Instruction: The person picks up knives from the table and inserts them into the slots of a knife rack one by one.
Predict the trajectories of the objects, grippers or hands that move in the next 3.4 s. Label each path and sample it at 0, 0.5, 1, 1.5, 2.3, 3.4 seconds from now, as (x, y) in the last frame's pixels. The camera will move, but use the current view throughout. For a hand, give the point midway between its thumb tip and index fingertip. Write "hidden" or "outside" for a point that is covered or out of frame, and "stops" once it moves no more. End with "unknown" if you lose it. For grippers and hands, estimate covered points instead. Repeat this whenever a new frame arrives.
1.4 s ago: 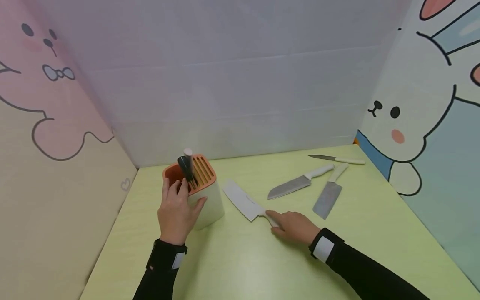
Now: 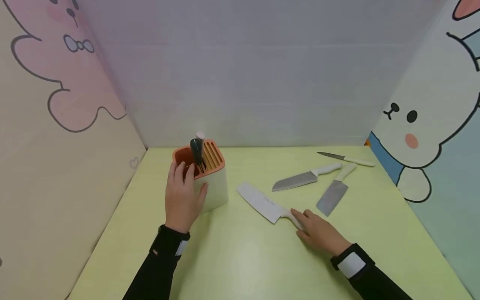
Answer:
left hand: (200, 176) (206, 180) stops
right hand: (294, 222) (295, 223) (295, 223) (296, 222) (299, 213) unknown

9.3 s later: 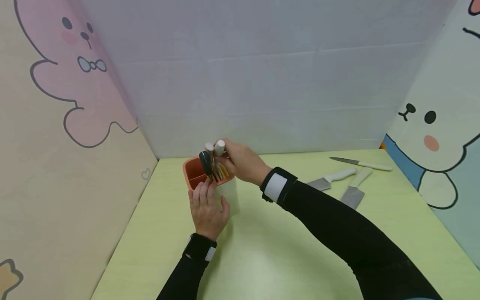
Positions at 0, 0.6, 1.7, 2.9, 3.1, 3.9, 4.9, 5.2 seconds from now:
white-handled santoku knife: (322, 182) (322, 182) (322, 182) (322, 182) (322, 182) (322, 182) (316, 176) (307, 180)
left hand: (218, 190) (218, 190) (216, 190) (218, 189) (219, 193) (227, 188) stops
right hand: (216, 155) (214, 163) (221, 172) (299, 177) (321, 175) (365, 175) (327, 176) (318, 178)

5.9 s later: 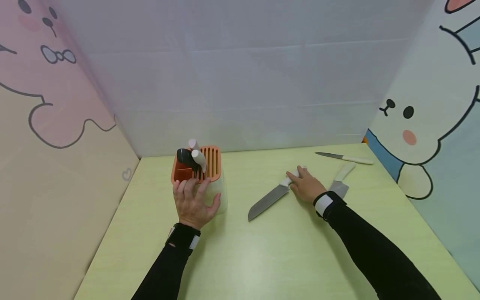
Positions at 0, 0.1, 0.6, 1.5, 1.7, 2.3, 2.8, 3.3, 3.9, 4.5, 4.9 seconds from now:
white-handled santoku knife: (277, 193) (276, 194) (271, 204) (270, 203) (272, 202) (273, 203) (274, 204) (277, 204) (282, 197) (293, 197) (294, 196)
right hand: (289, 179) (287, 180) (278, 186) (283, 190) (288, 191) (299, 199) (303, 202) (305, 203) (310, 192) (317, 185) (311, 188)

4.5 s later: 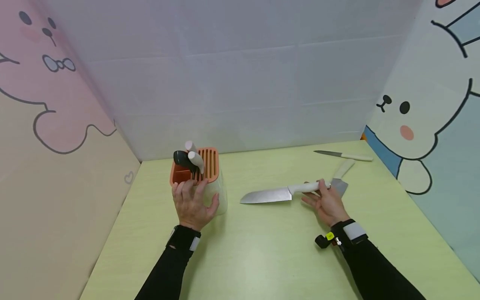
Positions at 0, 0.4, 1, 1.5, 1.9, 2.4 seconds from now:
white-handled santoku knife: (283, 194) (287, 194) (288, 193) (295, 177) (293, 163) hidden
right hand: (315, 183) (309, 186) (308, 187) (317, 170) (313, 149) unknown

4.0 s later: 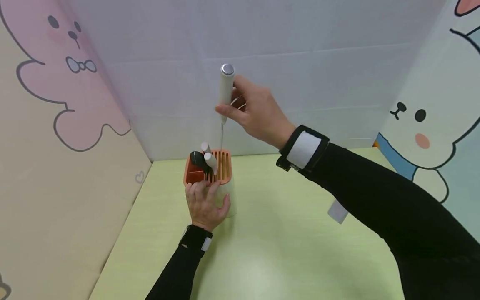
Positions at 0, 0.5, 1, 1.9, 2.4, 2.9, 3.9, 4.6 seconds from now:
white-handled santoku knife: (224, 115) (215, 123) (215, 129) (217, 138) (218, 146) (218, 147) (215, 150) hidden
right hand: (219, 103) (207, 113) (208, 120) (213, 134) (213, 143) (214, 147) (210, 151) unknown

